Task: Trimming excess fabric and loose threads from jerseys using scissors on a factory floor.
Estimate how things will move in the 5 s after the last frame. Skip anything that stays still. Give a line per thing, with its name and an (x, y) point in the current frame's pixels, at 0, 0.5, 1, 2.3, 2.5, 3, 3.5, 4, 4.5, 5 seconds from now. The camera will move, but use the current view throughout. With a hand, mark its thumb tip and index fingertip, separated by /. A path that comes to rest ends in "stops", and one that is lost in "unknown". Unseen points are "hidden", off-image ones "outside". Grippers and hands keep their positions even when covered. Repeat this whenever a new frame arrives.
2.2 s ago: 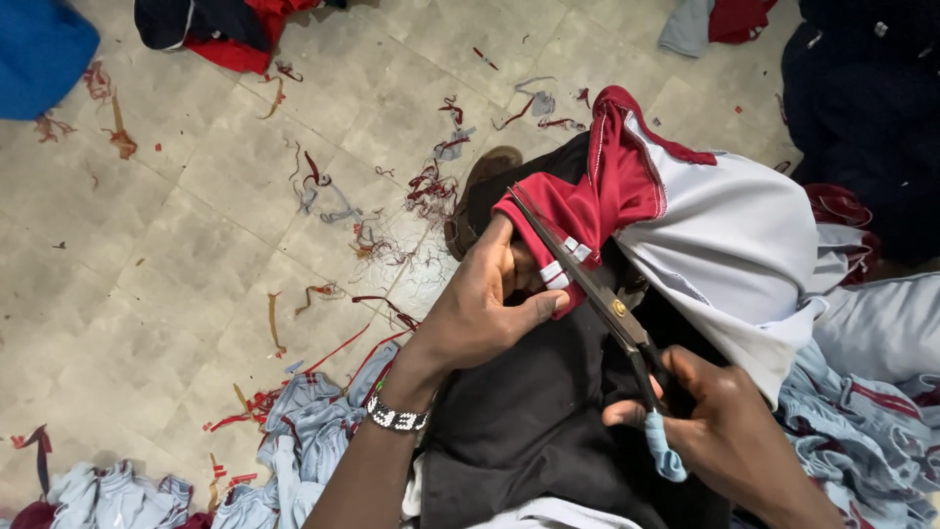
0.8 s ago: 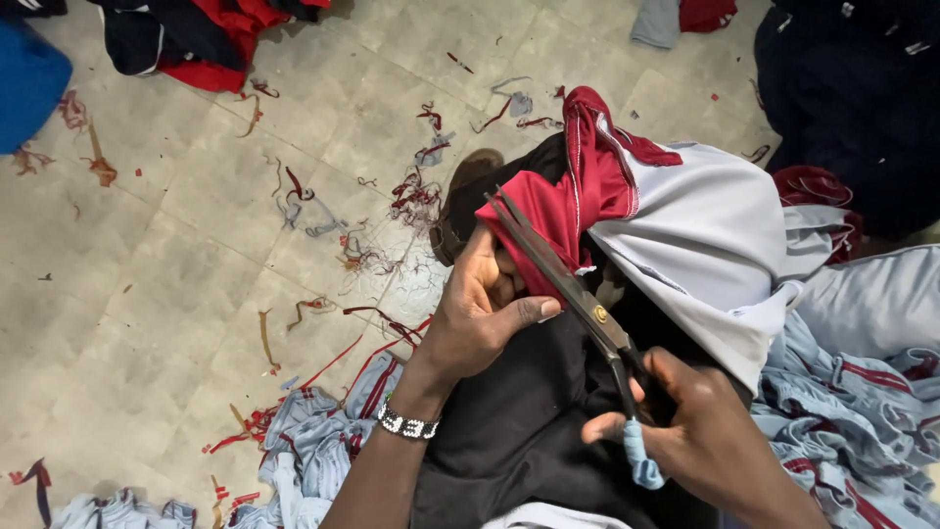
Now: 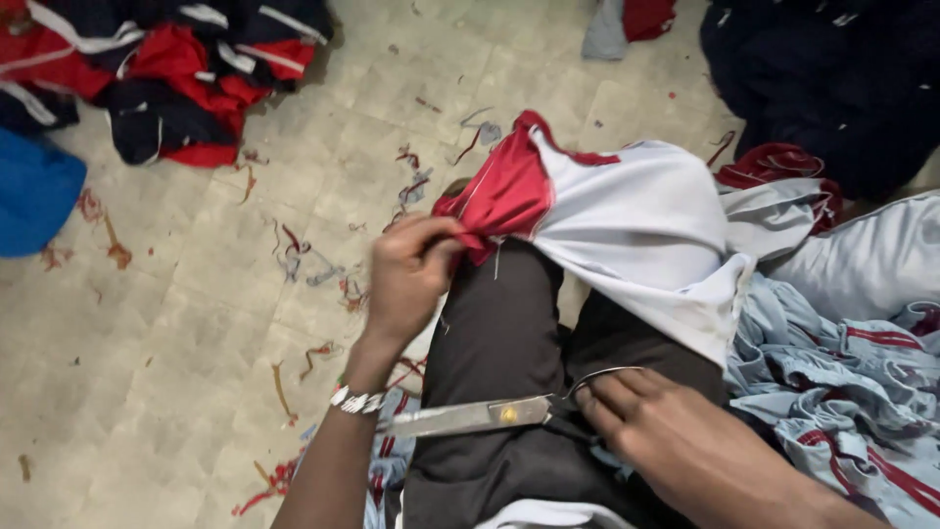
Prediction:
large tailor's scissors: (510, 414) (529, 423) stops
grey jersey with red sleeves: (617, 220) (612, 220) (635, 237) (624, 227) (641, 230) (713, 292) (664, 201) (574, 133) (616, 234) (624, 204)
left hand: (454, 243)/(461, 233) (391, 252)/(361, 217) (612, 266)/(600, 200) (599, 326)/(594, 265) (616, 290)/(650, 251) outside (717, 454)/(700, 443) (678, 326)/(675, 308) (666, 371)/(711, 329) (486, 207)/(520, 168)
right hand: (625, 444)/(586, 387) (730, 317)/(737, 275) (707, 284)/(697, 240) (667, 338)/(669, 323) (714, 310)/(738, 297) (566, 383)/(549, 357) (582, 310)/(577, 296) (654, 340)/(651, 322) (733, 302)/(732, 278) (723, 275)/(725, 247)

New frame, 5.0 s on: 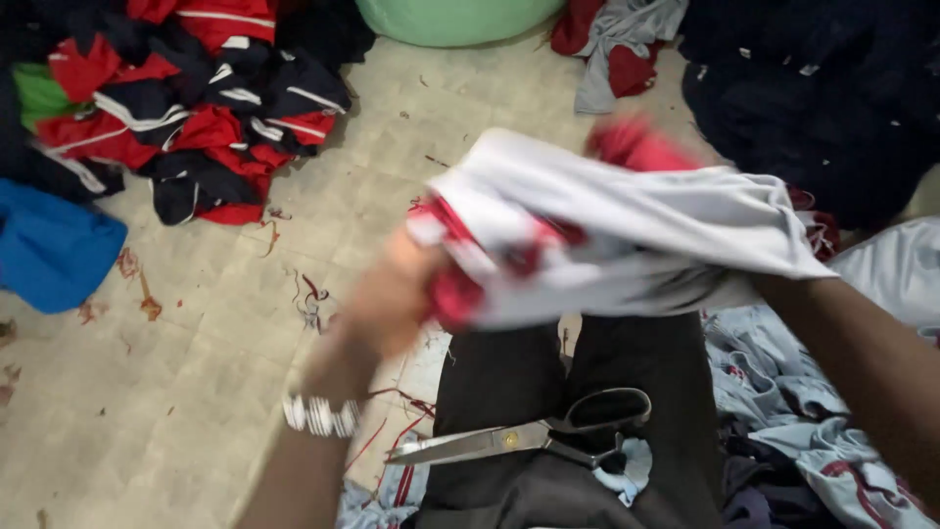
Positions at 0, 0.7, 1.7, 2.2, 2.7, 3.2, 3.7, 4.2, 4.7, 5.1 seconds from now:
grey jersey with red sleeves: (602, 235) (578, 268) (586, 232) (650, 237) (612, 215) (782, 242) (666, 384) (605, 48) (602, 63) (602, 63)
grey jersey with red sleeves: (812, 228) (812, 228) (812, 228) (812, 228) (812, 228) (812, 228) (812, 228) (812, 228) (767, 265) (854, 205)
left hand: (474, 231)/(502, 202) (378, 290)/(369, 260) (514, 160)/(523, 175) (762, 285)/(745, 172) (588, 162)/(581, 164) (553, 209)/(557, 185) (568, 226)/(576, 214) (570, 223)/(577, 214) (573, 251)/(574, 244) (573, 236)/(575, 237)
right hand: (711, 302)/(710, 277) (796, 259)/(814, 226) (653, 222)/(635, 108) (558, 248)/(580, 161) (706, 206)/(724, 153) (875, 235)/(854, 228) (705, 336)/(684, 337) (658, 166)/(659, 150) (745, 305)/(740, 319) outside

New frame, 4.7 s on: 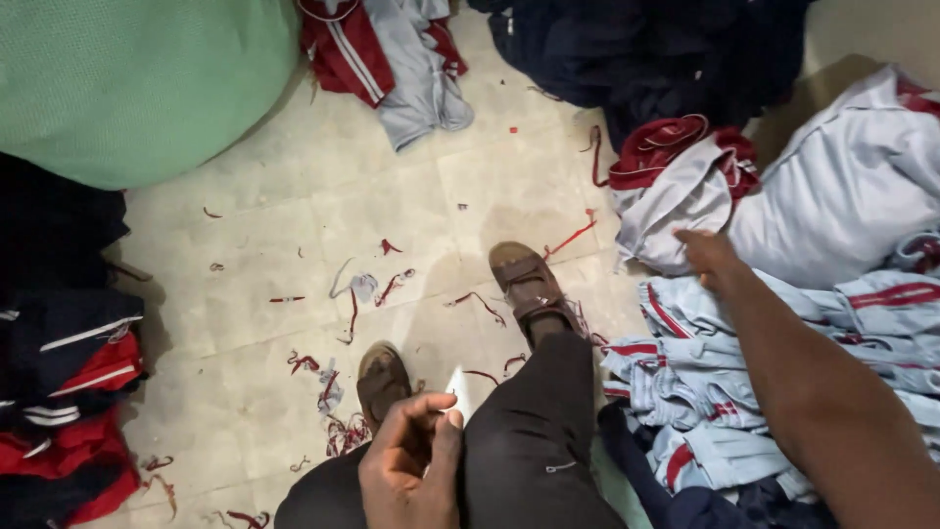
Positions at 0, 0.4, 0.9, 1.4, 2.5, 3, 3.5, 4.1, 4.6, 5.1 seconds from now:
grey jersey with red sleeves: (679, 198) (723, 134) (901, 331) (700, 475) outside (833, 204) (658, 256) stops
grey jersey with red sleeves: hidden hidden hidden hidden (609, 301) (609, 301) (626, 304) outside outside outside
left hand: (456, 420)/(454, 405) (446, 401)/(451, 392) (817, 361)/(646, 219) (611, 361)/(613, 336) (693, 463)/(680, 424) (705, 509)/(693, 481) unknown
right hand: (682, 227)/(685, 240) (867, 52)/(889, 32) outside (749, 491)/(750, 467) (933, 284)/(908, 290) (876, 256)/(826, 254) (620, 319)/(625, 312) (533, 482)/(477, 448) outside outside/(362, 505)

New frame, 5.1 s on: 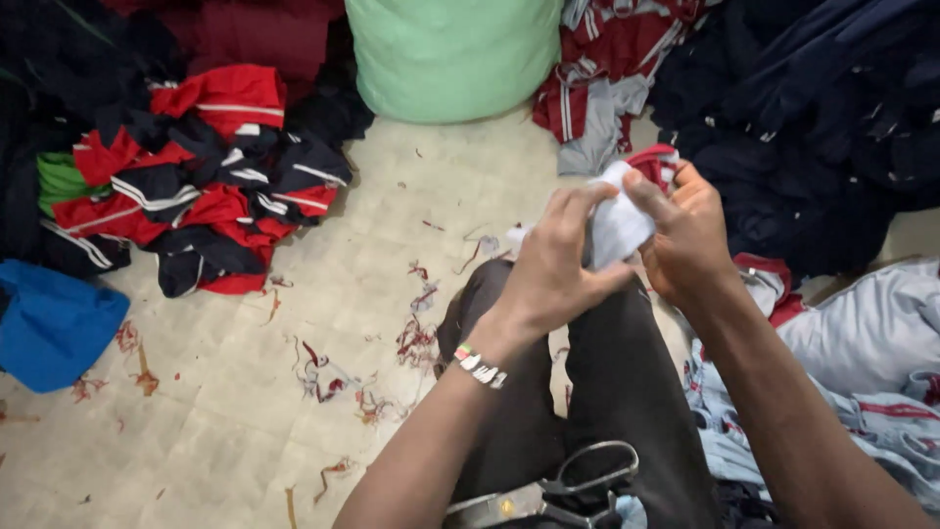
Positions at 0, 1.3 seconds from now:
grey jersey with red sleeves: (624, 217) (668, 235)
left hand: (632, 269)/(609, 187) (543, 226)/(555, 245)
right hand: (632, 176)/(646, 164) (860, 205)/(838, 186)

